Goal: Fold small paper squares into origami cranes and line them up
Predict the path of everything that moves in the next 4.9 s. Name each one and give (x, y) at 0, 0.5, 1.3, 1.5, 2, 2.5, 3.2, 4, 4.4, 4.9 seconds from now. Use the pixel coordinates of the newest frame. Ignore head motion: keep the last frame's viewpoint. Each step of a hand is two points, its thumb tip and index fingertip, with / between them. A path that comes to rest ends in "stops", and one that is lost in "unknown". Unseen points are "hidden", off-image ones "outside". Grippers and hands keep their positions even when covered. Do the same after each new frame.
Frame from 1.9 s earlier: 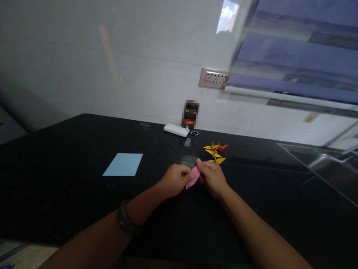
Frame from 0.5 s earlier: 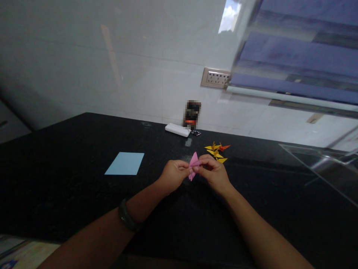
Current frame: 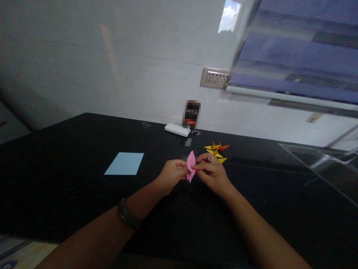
pink origami paper crane: (191, 167) (191, 166) (191, 166) (192, 166) (191, 163) (191, 164) (191, 164) (189, 163) (190, 163) (191, 158)
left hand: (193, 171)/(192, 169) (197, 170)/(191, 170) (194, 169)/(191, 170) (192, 165)/(193, 169) (194, 164)/(191, 168) (193, 164)/(190, 169) (194, 164)/(192, 168) (189, 163)/(189, 166) (190, 164)/(189, 166) (194, 165)/(194, 160)

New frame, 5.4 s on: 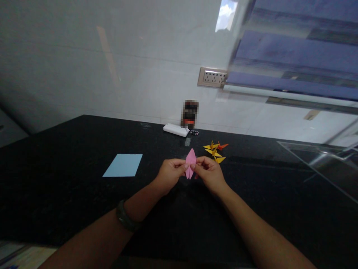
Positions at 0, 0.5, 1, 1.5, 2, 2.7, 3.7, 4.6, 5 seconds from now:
pink origami paper crane: (190, 164) (193, 171) (193, 171) (191, 171) (191, 173) (188, 166) (191, 162) (189, 162) (188, 167)
left hand: (192, 166)/(192, 165) (193, 167)/(188, 163) (192, 163)/(194, 167) (193, 165)/(192, 166) (192, 166)/(192, 171) (189, 160)/(192, 166) (189, 165)/(192, 165) (187, 166)/(191, 165) (190, 165)/(188, 157)

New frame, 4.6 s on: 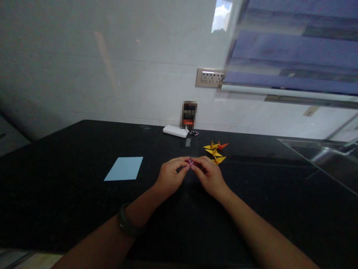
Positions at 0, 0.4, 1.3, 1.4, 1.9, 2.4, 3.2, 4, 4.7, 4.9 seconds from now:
pink origami paper crane: (190, 163) (189, 168) (190, 169) (191, 169) (191, 170) (188, 170) (189, 170) (188, 172) stops
left hand: (188, 167)/(192, 166) (190, 166)/(188, 158) (191, 166)/(190, 169) (191, 166)/(190, 170) (190, 164)/(187, 176) (188, 162)/(188, 173) (189, 159)/(187, 173) (185, 158)/(188, 162) (193, 167)/(188, 170) (193, 168)/(188, 170)
right hand: (193, 167)/(189, 161) (193, 166)/(191, 163) (190, 167)/(186, 166) (190, 166)/(187, 166) (192, 164)/(188, 169) (191, 163)/(191, 177) (192, 165)/(191, 172) (190, 169)/(190, 168) (191, 165)/(193, 171) (191, 165)/(194, 172)

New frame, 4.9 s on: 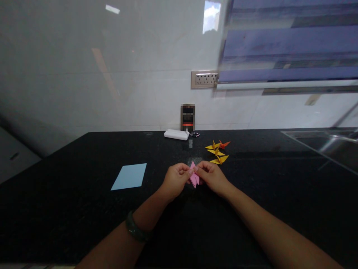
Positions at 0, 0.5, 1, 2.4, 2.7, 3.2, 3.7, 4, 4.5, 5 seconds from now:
pink origami paper crane: (194, 176) (191, 173) (193, 165) (192, 170) (192, 171) (192, 174) (189, 175) stops
left hand: (196, 170)/(192, 173) (192, 167)/(187, 165) (193, 167)/(195, 165) (196, 171)/(194, 170) (193, 169)/(192, 172) (196, 171)/(195, 171) (195, 170)/(193, 174) (195, 170)/(194, 173) (194, 169)/(193, 171) (193, 168)/(191, 174)
right hand: (194, 168)/(198, 174) (195, 171)/(194, 166) (195, 166)/(192, 167) (194, 169)/(193, 172) (192, 170)/(194, 173) (196, 166)/(195, 167) (195, 173)/(195, 173) (196, 171)/(195, 173) (197, 172)/(194, 174) (195, 174)/(192, 176)

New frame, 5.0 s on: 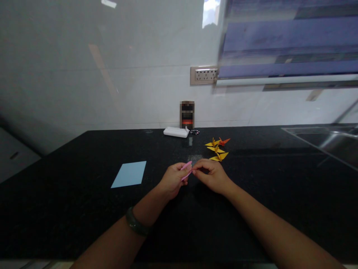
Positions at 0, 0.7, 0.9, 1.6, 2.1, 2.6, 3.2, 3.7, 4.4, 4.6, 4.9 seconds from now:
pink origami paper crane: (187, 171) (189, 169) (193, 163) (193, 165) (194, 164) (194, 167) (193, 162) (194, 161) (227, 139) (227, 142) (227, 147)
left hand: (193, 165)/(190, 171) (193, 163)/(194, 164) (192, 163)/(187, 162) (188, 162)/(182, 158) (188, 160)/(185, 160) (195, 169)/(193, 174) (190, 165)/(192, 167) (187, 163)/(186, 167) (196, 157)/(193, 166) (178, 172)/(173, 181) (127, 196)/(123, 206)
right hand: (195, 171)/(192, 173) (194, 168)/(195, 175) (196, 162)/(198, 171) (199, 161)/(201, 168) (201, 159)/(201, 166) (197, 168)/(200, 176) (198, 162)/(201, 169) (202, 160)/(201, 164) (230, 142)/(231, 145) unknown

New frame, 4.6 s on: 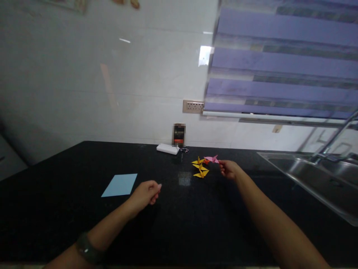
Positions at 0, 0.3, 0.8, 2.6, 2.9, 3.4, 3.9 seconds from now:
light blue paper square: (120, 185) (120, 185) (120, 185) (98, 229) (115, 191) (142, 175) (178, 180)
light blue paper stack: hidden hidden hidden (108, 231) (123, 192) (113, 189) (113, 189)
left hand: (164, 184)/(159, 193) (118, 203)/(112, 213) (122, 201)/(121, 196) (90, 244)/(89, 248) (114, 197)/(108, 206) (138, 184)/(143, 182) (172, 167)/(177, 168)

